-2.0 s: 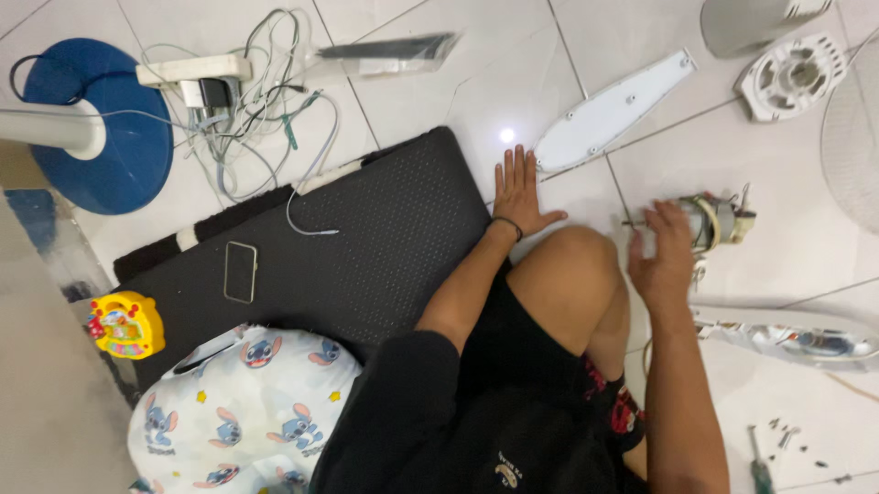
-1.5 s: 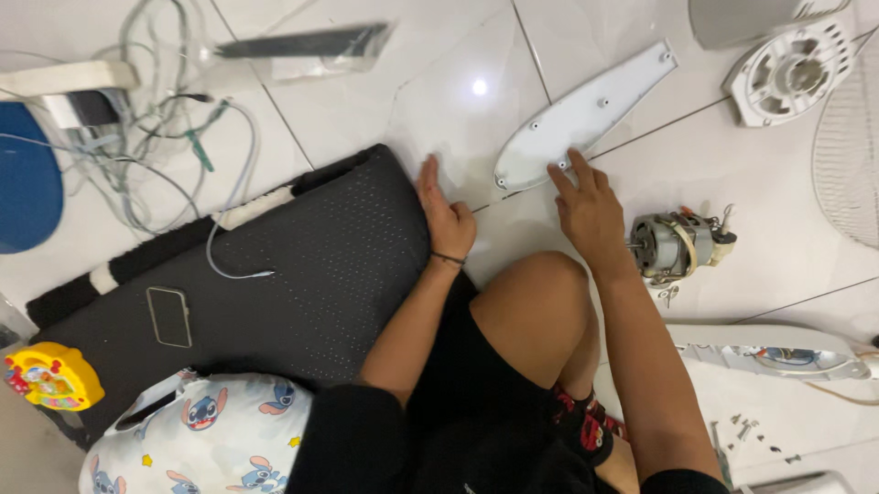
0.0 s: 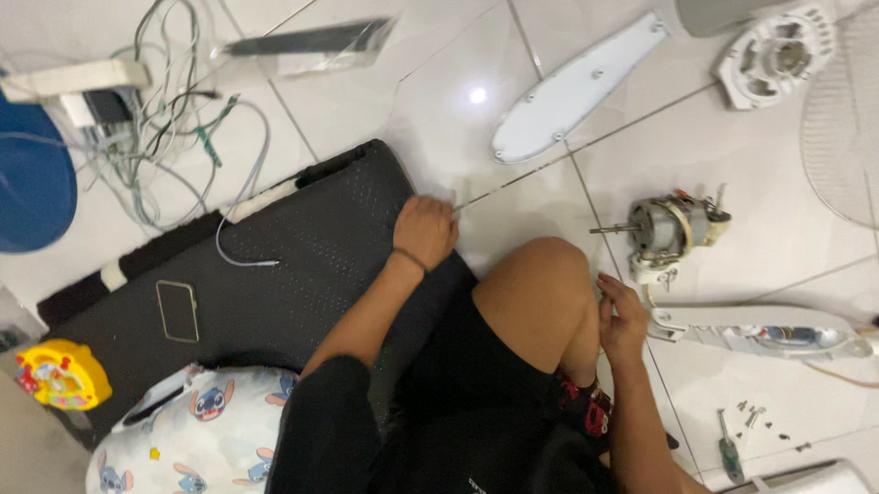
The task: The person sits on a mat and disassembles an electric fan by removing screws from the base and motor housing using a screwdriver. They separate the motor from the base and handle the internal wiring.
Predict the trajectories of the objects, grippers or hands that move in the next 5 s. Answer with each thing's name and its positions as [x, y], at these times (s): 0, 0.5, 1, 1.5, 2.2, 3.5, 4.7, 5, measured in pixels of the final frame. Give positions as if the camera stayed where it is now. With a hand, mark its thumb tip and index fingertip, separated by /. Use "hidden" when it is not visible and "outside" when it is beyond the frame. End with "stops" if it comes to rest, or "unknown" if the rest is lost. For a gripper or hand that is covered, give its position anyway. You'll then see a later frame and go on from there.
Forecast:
long white plastic cover plate: [574, 91] [574, 91] [572, 77] [492, 62] [598, 142] [552, 95] [598, 89] [598, 89]
white vented motor cover: [721, 12] [721, 12] [721, 12] [721, 12] [721, 12] [721, 12] outside outside
left hand: [456, 226]/[447, 211] [492, 150]/[488, 95] [535, 152]/[505, 88] [472, 154]/[421, 104] [548, 193]/[540, 134] [511, 168]/[489, 101] [767, 12]/outside outside
right hand: [606, 293]/[600, 283] [595, 286]/[603, 270] [598, 284]/[602, 265] [592, 281]/[597, 265] [585, 274]/[589, 257] [620, 301]/[627, 291] [825, 167]/outside [826, 168]/outside

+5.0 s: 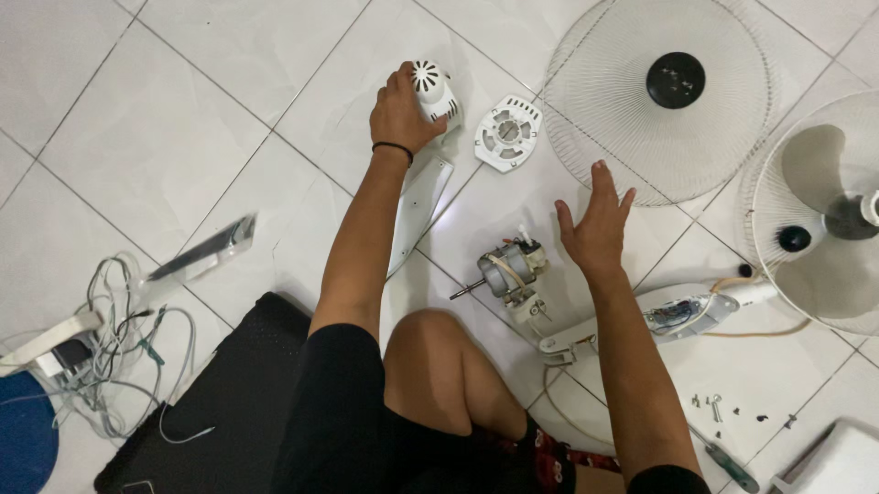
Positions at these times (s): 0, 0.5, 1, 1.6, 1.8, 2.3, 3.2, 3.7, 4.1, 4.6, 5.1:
white vented motor cover: [434, 99] [336, 69] [413, 107] [422, 127] stops
white fan neck housing with wiring and cord: [663, 317] [663, 317] [663, 317] [663, 317] [663, 317] [649, 309] [657, 316] [658, 315] [657, 318] [669, 327] [684, 320]
left hand: [442, 124]/[408, 69] [347, 88]/[277, 42] [418, 123]/[373, 72] [474, 216]/[435, 183] [521, 322]/[501, 296] [548, 337]/[525, 318] [555, 345]/[544, 323] [555, 344]/[544, 320] [557, 345]/[547, 321] [562, 362]/[565, 318] [583, 348]/[603, 317]
right hand: [558, 204]/[598, 165] [586, 203]/[628, 174] [728, 329]/[794, 326] [744, 406]/[794, 404] [710, 410]/[741, 402] [679, 407]/[693, 392] [621, 367]/[624, 338] [624, 359]/[625, 337] [655, 364]/[655, 353] [632, 343]/[620, 332] [632, 338]/[616, 323]

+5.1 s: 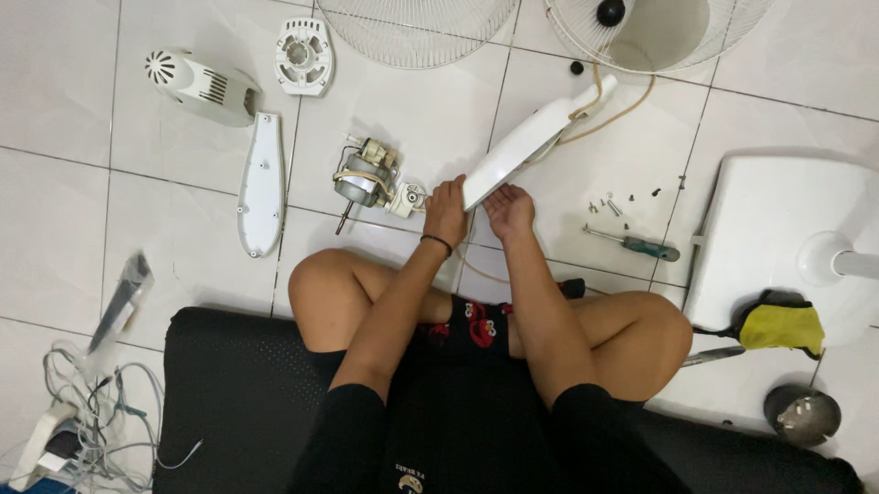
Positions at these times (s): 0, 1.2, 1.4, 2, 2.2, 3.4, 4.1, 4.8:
white fan neck housing with wiring and cord: [533, 140] [537, 142] [538, 140] [547, 157] [547, 157] [547, 157] [547, 157] [528, 149]
left hand: [463, 213]/[461, 175] [469, 208]/[465, 172] [472, 208]/[465, 170] [455, 234]/[467, 234] [428, 253]/[440, 251] [252, 229]/[256, 230] [416, 268]/[411, 266] [466, 248]/[460, 210]
right hand: [513, 184]/[497, 180] [533, 201]/[521, 190] [535, 213]/[528, 198] [464, 239]/[457, 230] [432, 262]/[424, 250] [506, 293]/[507, 283] [686, 250]/[691, 246] [661, 254]/[656, 248]

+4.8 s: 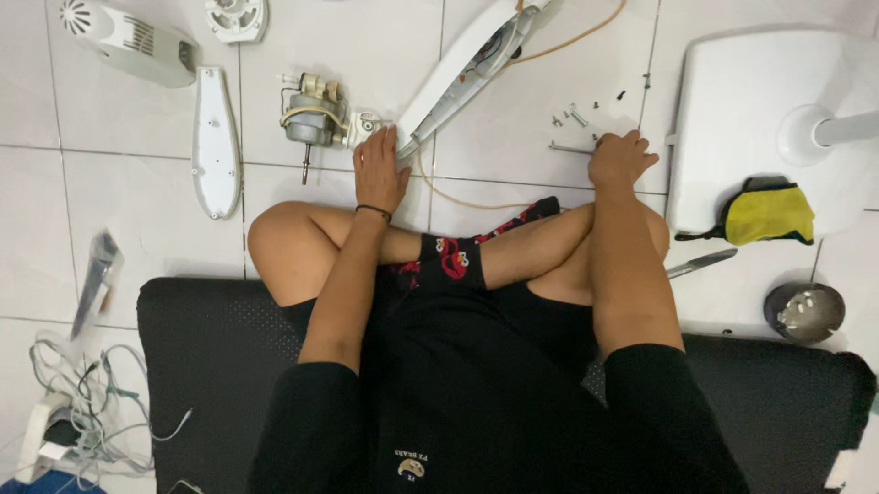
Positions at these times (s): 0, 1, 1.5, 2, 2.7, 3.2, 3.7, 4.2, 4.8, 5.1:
white fan neck housing with wiring and cord: [464, 69] [464, 94] [462, 92] [470, 101] [470, 101] [477, 93] [467, 101] stops
green-handled screwdriver: [593, 151] [552, 132] [544, 141] [565, 163] [644, 102] [622, 91] [556, 116] [496, 116] [501, 121] [489, 122]
left hand: [409, 171]/[392, 128] [389, 179]/[376, 147] [410, 165]/[383, 127] [505, 138]/[508, 128] [564, 138]/[561, 122] [449, 151]/[426, 108] [445, 164]/[411, 106] [457, 148]/[429, 92] stops
right hand: [606, 152]/[602, 148] [547, 145]/[547, 123] [549, 155]/[535, 128] [586, 174]/[568, 147] [646, 112]/[655, 86] [619, 113]/[639, 80] [562, 132]/[576, 114] [492, 116]/[515, 104] [497, 126]/[514, 112] [483, 125]/[499, 113]

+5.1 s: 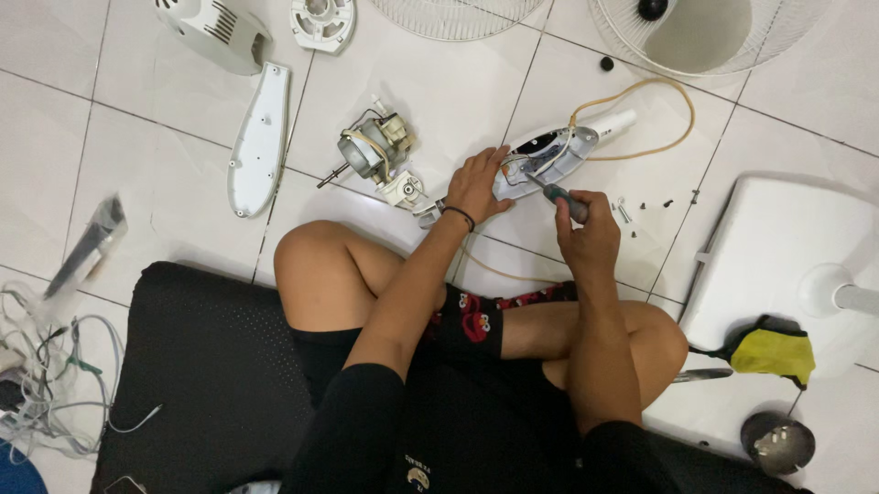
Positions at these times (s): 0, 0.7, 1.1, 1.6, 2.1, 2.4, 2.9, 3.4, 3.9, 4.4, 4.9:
green-handled screwdriver: [558, 195] [553, 190] [553, 189] [557, 189] [558, 188] [553, 189] [554, 188] [548, 190] [544, 189] [548, 186] [538, 183]
right hand: [559, 200]/[577, 194] [553, 196]/[572, 190] [553, 197]/[570, 191] [561, 194]/[579, 188] [563, 194]/[582, 189] [556, 195]/[576, 189] [551, 189]/[579, 191] [538, 190]/[563, 194] [536, 191]/[557, 202] [547, 196]/[560, 175] [540, 197]/[546, 181]

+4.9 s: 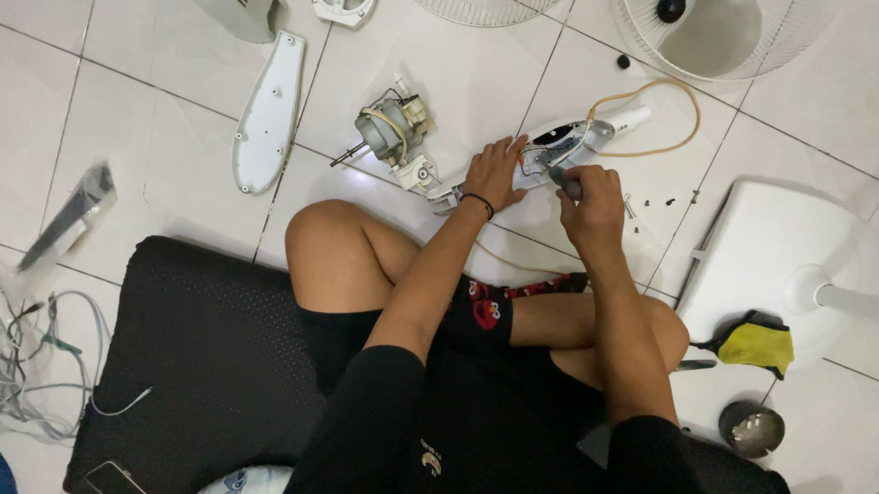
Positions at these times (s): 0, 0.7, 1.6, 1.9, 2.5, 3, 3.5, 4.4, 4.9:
green-handled screwdriver: [559, 177] [566, 179] [570, 171] [573, 170] [564, 168] [578, 157] [581, 147] [586, 149] [575, 177]
left hand: [522, 194]/[523, 135] [521, 196]/[520, 136] [523, 185]/[520, 128] [522, 182]/[517, 126] [524, 195]/[511, 127] [518, 193]/[504, 139] [311, 245]/[266, 216] [522, 180]/[515, 122] [497, 193]/[497, 150]
right hand: [559, 192]/[568, 176] [561, 187]/[585, 178] [564, 168]/[580, 170] [566, 168]/[583, 166] [556, 174]/[575, 171] [562, 173]/[584, 169] [571, 158]/[591, 157] [572, 159]/[596, 159] [563, 185]/[588, 166]

